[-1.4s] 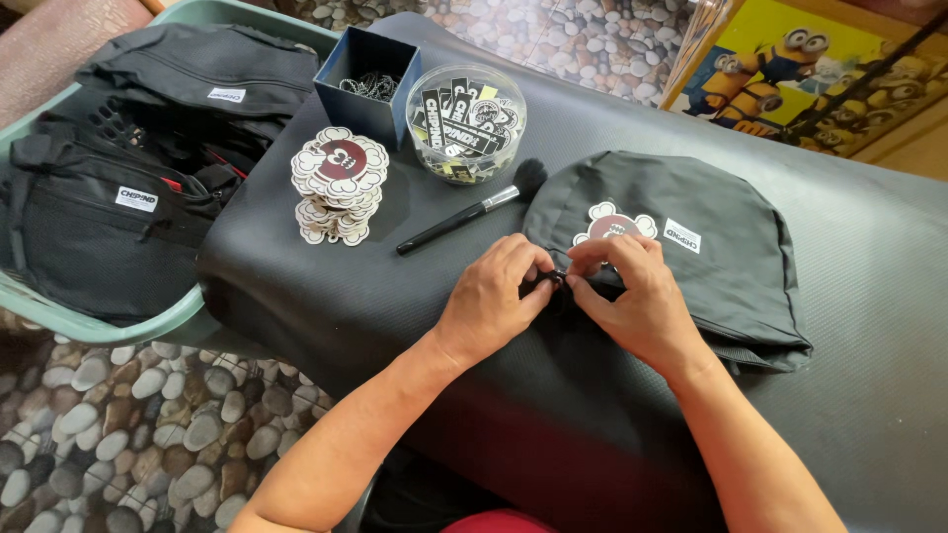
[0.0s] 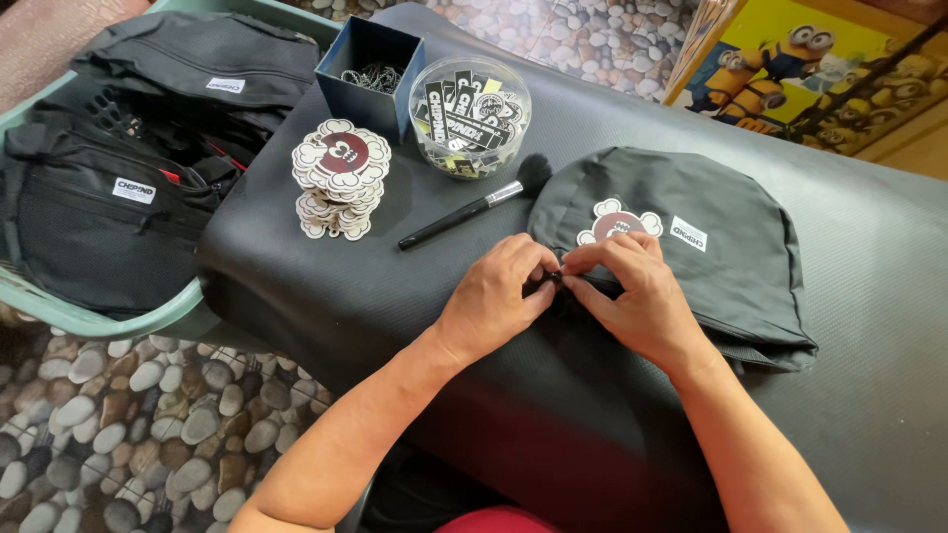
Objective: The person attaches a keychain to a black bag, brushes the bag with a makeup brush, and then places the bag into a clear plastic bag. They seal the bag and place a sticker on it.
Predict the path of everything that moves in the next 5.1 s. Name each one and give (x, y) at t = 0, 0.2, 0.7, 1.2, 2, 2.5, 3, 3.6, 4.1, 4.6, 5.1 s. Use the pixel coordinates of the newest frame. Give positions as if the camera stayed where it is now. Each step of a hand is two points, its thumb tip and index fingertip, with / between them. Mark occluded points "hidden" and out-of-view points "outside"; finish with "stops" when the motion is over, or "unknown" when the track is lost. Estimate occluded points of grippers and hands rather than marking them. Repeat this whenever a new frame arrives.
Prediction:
skull-and-crossbones keychain tag: (618, 227) (619, 227) (619, 227) (618, 227) (619, 227) (618, 233) (598, 225) (588, 254) (585, 254) (592, 255) (593, 257)
black zip bag with white label: (675, 253) (676, 253) (677, 253) (678, 252) (677, 253) (673, 243) (701, 249) stops
left hand: (554, 287)/(549, 275) (554, 289)/(550, 275) (546, 290)/(551, 275) (544, 291)/(554, 277) (551, 278)/(545, 278) (554, 279)/(543, 278) (579, 251)/(568, 248) (617, 220)/(613, 188) (617, 225)/(605, 190) (611, 234)/(615, 224) (603, 240)/(603, 236)
right hand: (568, 281)/(569, 265) (565, 282)/(567, 269) (564, 285)/(566, 279) (568, 288)/(567, 279) (566, 284)/(568, 274) (639, 267)/(655, 257) (624, 273)/(626, 262) (624, 246)/(631, 213) (612, 236)/(621, 201) (627, 222)/(630, 210) (626, 220)/(629, 211)

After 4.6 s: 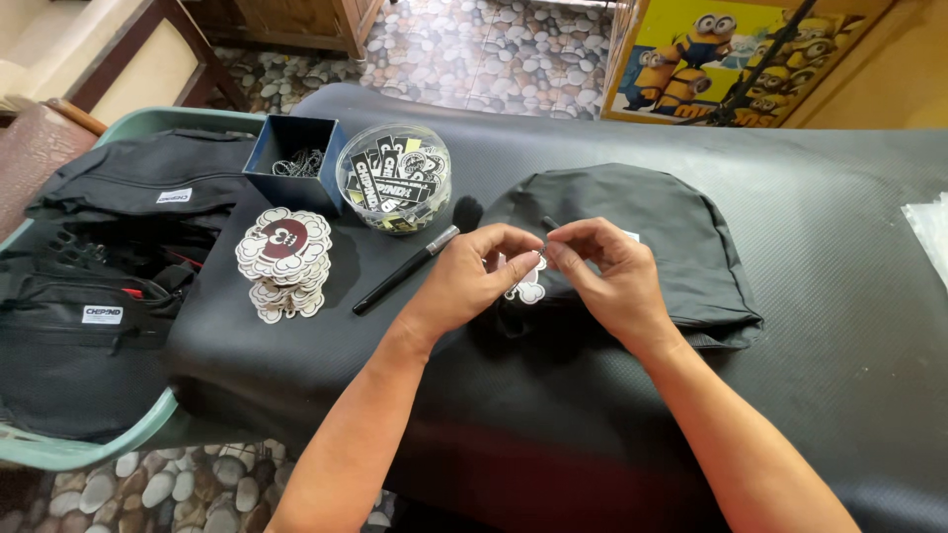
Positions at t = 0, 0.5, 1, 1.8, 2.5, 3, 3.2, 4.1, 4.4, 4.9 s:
left hand: (537, 259)/(541, 248) (533, 266)/(534, 262) (529, 261)/(530, 254) (526, 263)/(531, 255) (531, 274)/(537, 265) (528, 266)/(528, 262) (528, 268)/(531, 264) (529, 264)/(534, 260) (529, 271)/(530, 259) (527, 268)/(520, 266)
right hand: (548, 245)/(548, 234) (548, 243)/(548, 234) (554, 245)/(560, 227) (551, 245)/(554, 238) (547, 248)/(546, 243) (533, 262)/(517, 246) (542, 258)/(534, 252) (539, 260)/(535, 253) (559, 248)/(560, 248) (572, 244)/(566, 247)

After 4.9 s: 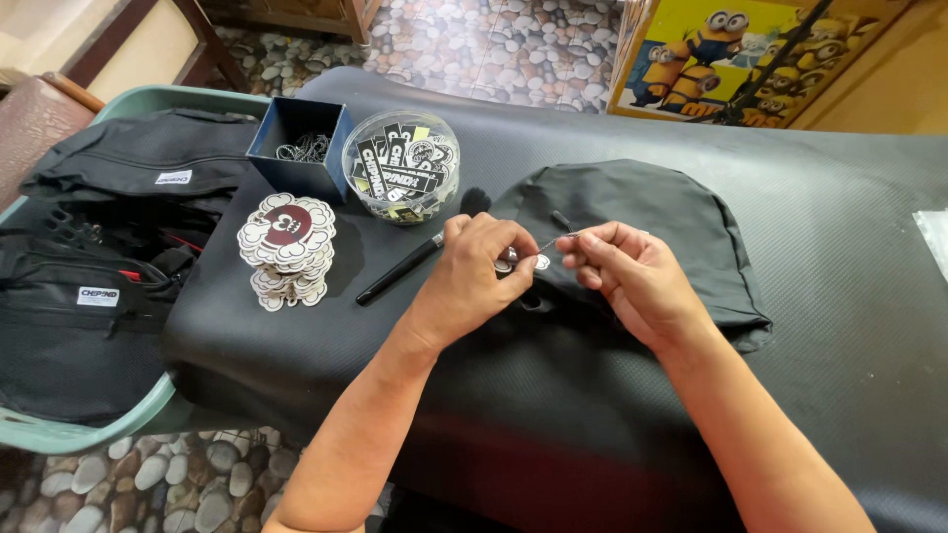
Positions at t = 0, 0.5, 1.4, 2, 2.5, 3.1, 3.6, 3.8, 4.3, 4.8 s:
right hand: (584, 240)/(578, 243) (581, 240)/(581, 243) (544, 265)/(551, 264) (539, 271)/(547, 270) (538, 275)/(547, 270) (538, 273)/(547, 266) (540, 264)/(550, 263) (543, 261)/(551, 261) (548, 260)/(553, 261) (553, 254)/(555, 252)

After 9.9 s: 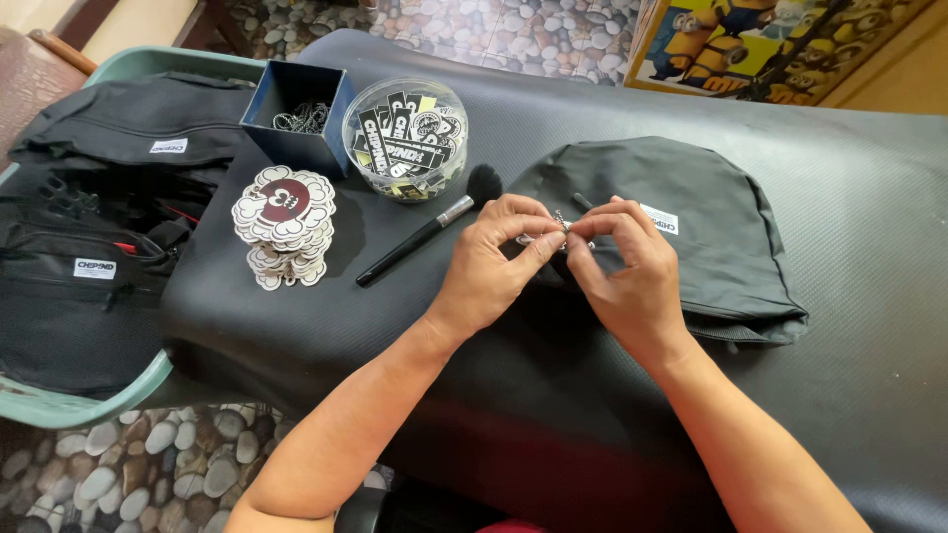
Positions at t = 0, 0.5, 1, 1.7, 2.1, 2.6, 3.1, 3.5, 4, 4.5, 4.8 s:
skull-and-crossbones keychain tag: (551, 238) (553, 238) (549, 244) (548, 248) (548, 247) (550, 247) (555, 254) stops

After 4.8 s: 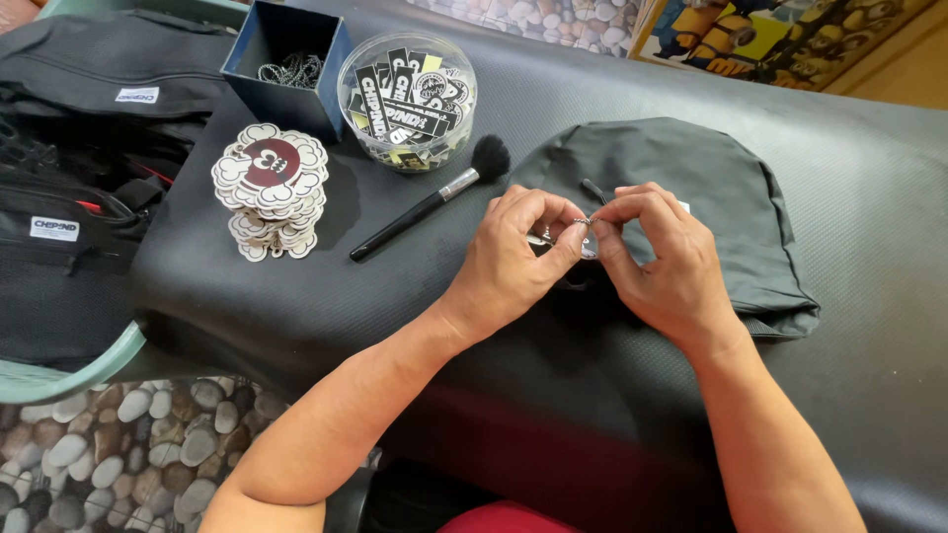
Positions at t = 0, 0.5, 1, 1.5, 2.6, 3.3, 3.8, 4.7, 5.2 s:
skull-and-crossbones keychain tag: (566, 241) (562, 243) (562, 243) (565, 244) (565, 224) (559, 232) (565, 249) (584, 202) (569, 229)
left hand: (587, 232)/(576, 227) (593, 230)/(585, 219) (589, 234)/(579, 225) (587, 231)/(584, 221) (579, 210)/(579, 214) (563, 208)/(567, 214) (575, 219)/(575, 224) (544, 209)/(548, 195) (558, 234)/(538, 207)
right hand: (601, 217)/(603, 217) (603, 217)/(604, 218) (603, 216)/(603, 218) (608, 211)/(606, 213) (565, 238)/(576, 232) (570, 240)/(577, 239) (581, 263)/(566, 229) (613, 190)/(626, 151) (652, 210)/(678, 195)

